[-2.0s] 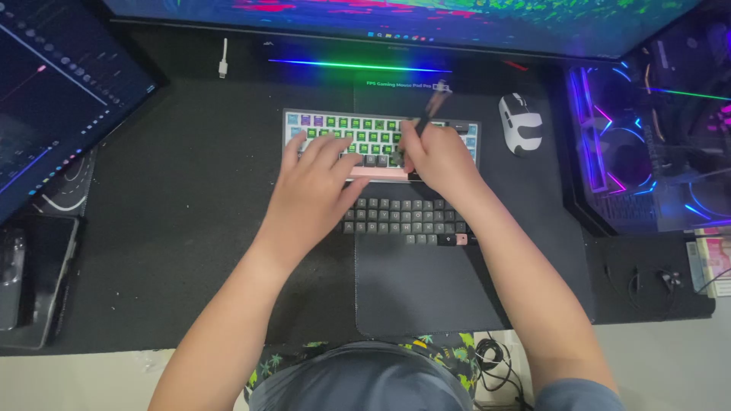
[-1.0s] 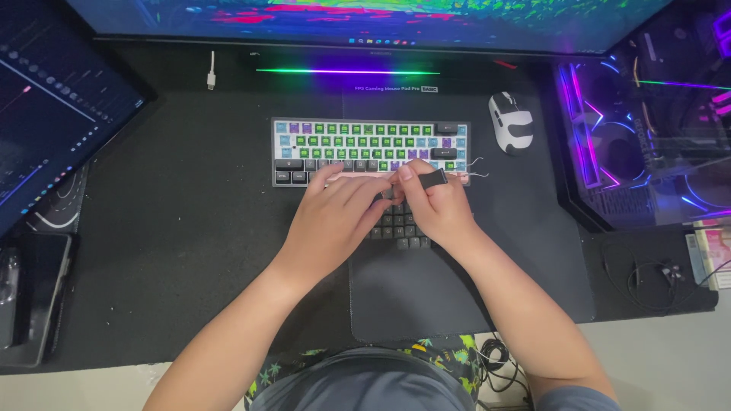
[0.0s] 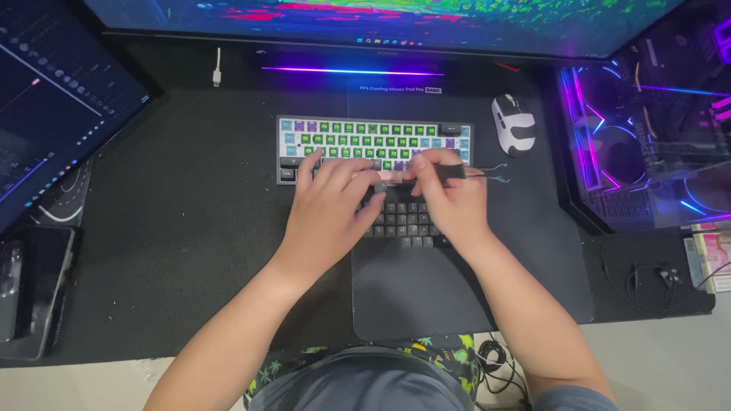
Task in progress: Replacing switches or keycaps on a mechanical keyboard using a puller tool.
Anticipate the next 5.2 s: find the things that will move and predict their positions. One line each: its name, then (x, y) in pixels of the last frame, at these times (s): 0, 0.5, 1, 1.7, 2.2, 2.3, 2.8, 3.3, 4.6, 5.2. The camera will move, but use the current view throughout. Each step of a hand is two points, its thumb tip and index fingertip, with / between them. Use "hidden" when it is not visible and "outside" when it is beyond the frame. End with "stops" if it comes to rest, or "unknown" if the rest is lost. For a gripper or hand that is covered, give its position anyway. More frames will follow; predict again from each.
black wire keycap puller: (449, 172) (461, 166) (457, 165) (445, 155) (401, 154) (394, 153) (401, 125) (432, 179) (446, 177) (467, 164)
dark grey keycap M: (379, 188) (395, 252) (394, 246) stops
dark grey keycap N: (376, 165) (376, 165) (376, 165) hidden hidden hidden (377, 161) (388, 195) (389, 201) (383, 243)
left hand: (380, 198)/(379, 181) (387, 267)/(390, 248) (388, 256)/(382, 243) (395, 240)/(374, 225) (352, 184)/(336, 181) (351, 185)/(336, 179) (355, 185)/(350, 170) (396, 206)/(396, 175) (386, 214)/(380, 199) (379, 254)/(379, 228)
right hand: (418, 155)/(412, 168) (430, 144)/(423, 161) (427, 146)/(421, 161) (428, 143)/(411, 147) (379, 153)/(386, 157) (372, 156)/(379, 160) (377, 127)/(388, 166) (401, 169)/(401, 196) (414, 165)/(402, 178) (439, 147)/(425, 159)

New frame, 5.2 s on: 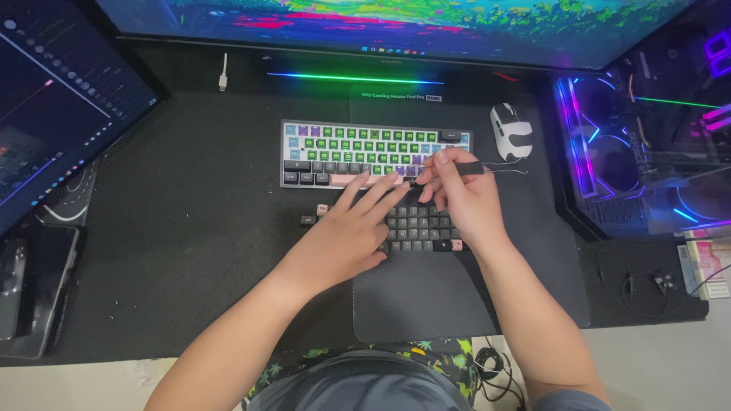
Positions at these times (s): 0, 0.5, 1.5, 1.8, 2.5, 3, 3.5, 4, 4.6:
black wire keycap puller: (467, 169) (477, 164) (372, 145) (392, 133) (443, 191) (435, 190) (444, 178) (451, 176) (428, 175)
dark grey keycap B: hidden hidden hidden (367, 169) (389, 197) (389, 198) (371, 246) stops
left hand: (380, 256)/(380, 230) (379, 245)/(360, 217) (303, 175)/(294, 164) (325, 175)/(322, 152) (388, 209)/(398, 182) (386, 209)/(393, 190) (364, 259)/(370, 246) (366, 257)/(362, 241) (312, 189)/(296, 177)
right hand: (440, 152)/(426, 163) (474, 141)/(436, 145) (354, 153)/(369, 164) (364, 139)/(369, 180) (414, 175)/(402, 176) (402, 179)/(394, 185) (417, 162)/(409, 173) (424, 158)/(415, 168) (406, 163)/(396, 168)

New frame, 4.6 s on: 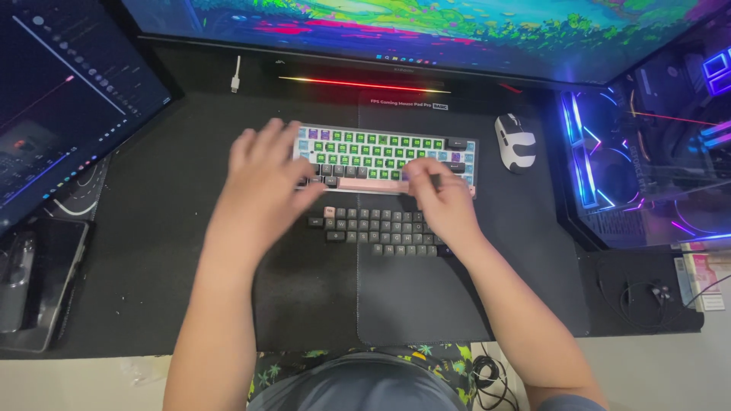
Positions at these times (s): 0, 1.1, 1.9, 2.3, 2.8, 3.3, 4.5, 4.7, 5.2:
black wire keycap puller: (435, 180) (393, 144) (435, 194) (431, 194) (430, 199) (442, 189) (356, 152) (367, 138) (423, 188)
dark grey keycap V: (362, 172) (365, 175) (397, 204) (390, 203) (375, 210) (368, 249) stops
dark grey keycap C: (351, 171) (351, 171) hidden hidden hidden hidden hidden (351, 171) (378, 197)
left hand: (322, 191)/(306, 179) (343, 189)/(343, 160) (388, 214)/(397, 194) (387, 211)/(389, 197) (373, 218)/(379, 205) (362, 260)/(365, 247) (314, 181)/(304, 179) (317, 178)/(311, 166) (375, 209)/(388, 182)
right hand: (415, 168)/(404, 173) (364, 146)/(367, 185) (401, 187)/(399, 190) (399, 192)/(394, 195) (405, 182)/(396, 181) (420, 168)/(408, 172) (341, 157)/(356, 176) (344, 148)/(355, 176) (397, 174)/(386, 197)

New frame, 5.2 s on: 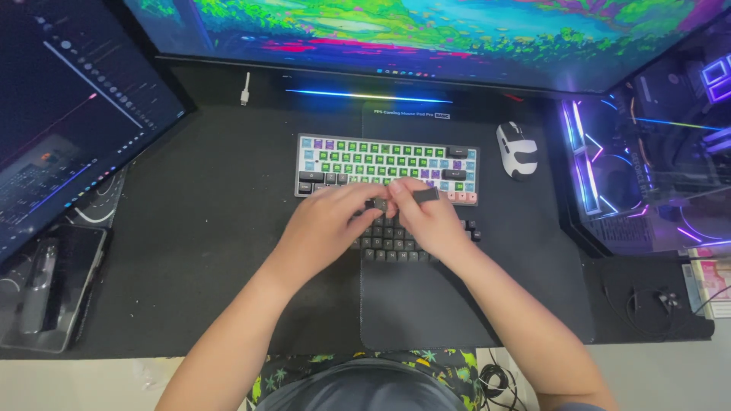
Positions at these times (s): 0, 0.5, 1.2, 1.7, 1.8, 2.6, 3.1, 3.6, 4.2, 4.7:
black wire keycap puller: (424, 195) (429, 210) (446, 200) (439, 202) (438, 202) (406, 201) (354, 172) (371, 158) (423, 203) (430, 200)
dark grey keycap C: (379, 204) (384, 207) (361, 245) (359, 252) stops
dark grey keycap X: hidden hidden hidden hidden hidden hidden hidden (343, 184) (380, 210) (349, 253)
left hand: (376, 215)/(389, 189) (381, 216)/(394, 203) (360, 254)/(367, 247) (353, 257)/(360, 246) (355, 259)/(354, 252) (324, 214)/(318, 218) (297, 185)/(290, 178) (333, 194)/(332, 165) (372, 219)/(380, 203) (341, 256)/(338, 260)
right hand: (398, 182)/(388, 204) (399, 195)/(393, 194) (423, 180)/(407, 184) (417, 183)/(402, 186) (415, 181)/(403, 183) (378, 191)/(376, 193) (339, 175)/(344, 182) (342, 155)/(348, 189) (389, 194)/(386, 196) (401, 186)/(394, 189)

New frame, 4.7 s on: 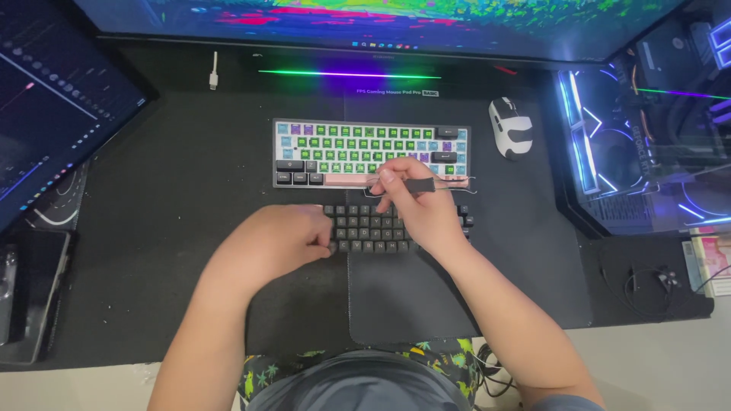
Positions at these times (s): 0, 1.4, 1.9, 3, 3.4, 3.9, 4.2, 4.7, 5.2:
black wire keycap puller: (418, 185) (414, 192) (414, 192) (412, 194) (421, 187) (371, 172) (345, 155) (317, 132) (385, 207)
dark grey keycap X: (332, 245) (335, 250) (336, 276) (336, 246) stops
dark grey keycap Z: (312, 166) (312, 166) (312, 166) (312, 166) (312, 166) (312, 166) (312, 166) (307, 167) (336, 207)
left hand: (324, 249)/(321, 253) (330, 255)/(326, 250) (334, 305)/(331, 280) (331, 256)/(324, 255) (323, 260)/(318, 253) (238, 141)/(235, 143) (246, 143)/(242, 135) (291, 176)/(295, 158) (338, 220)/(345, 195)
right hand: (386, 171)/(379, 174) (382, 180)/(376, 190) (383, 183)/(377, 186) (382, 184)/(376, 188) (406, 165)/(378, 179) (348, 172)/(345, 164) (324, 164)/(321, 161) (301, 136)/(317, 168) (346, 193)/(340, 194)

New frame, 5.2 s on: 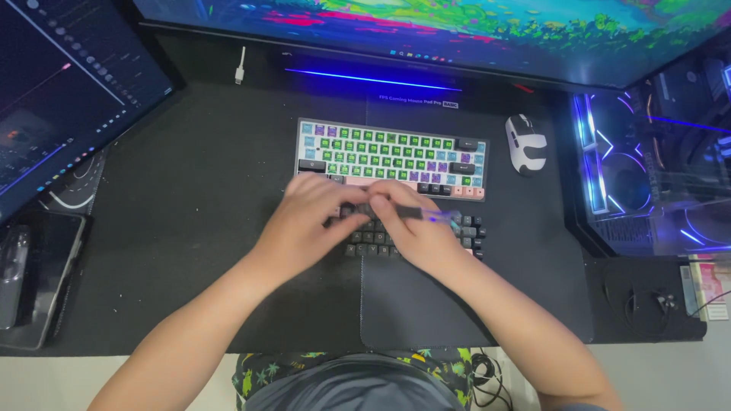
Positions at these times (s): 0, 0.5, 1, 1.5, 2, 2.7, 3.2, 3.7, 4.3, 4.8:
black wire keycap puller: (409, 212) (418, 219) (402, 255) (390, 265) (382, 263) (417, 211) (360, 161) (301, 165) (323, 148) (454, 181)
dark grey keycap Z: (361, 209) (372, 217) (340, 248) (340, 247) (339, 247) (338, 245) (335, 248) (335, 248) (335, 248) hidden
black Ctrl keycap: (305, 176) (305, 176) (305, 176) (305, 176) (305, 176) (305, 176) (305, 176) (303, 177) (300, 178) (370, 266)
left hand: (360, 222)/(370, 198) (364, 225)/(368, 212) (333, 256)/(331, 248) (332, 257)/(321, 254) (340, 254)/(322, 253) (345, 255)/(327, 250) (275, 180)/(262, 181) (279, 192)/(277, 179) (295, 190)/(299, 175) (372, 277)/(367, 259)
right hand: (372, 196)/(364, 196) (384, 203)/(377, 199) (370, 239)/(379, 251) (363, 248)/(371, 250) (361, 251)/(368, 244) (388, 195)/(379, 192) (341, 163)/(337, 165) (294, 170)/(301, 170) (303, 154)/(313, 167) (427, 167)/(419, 184)

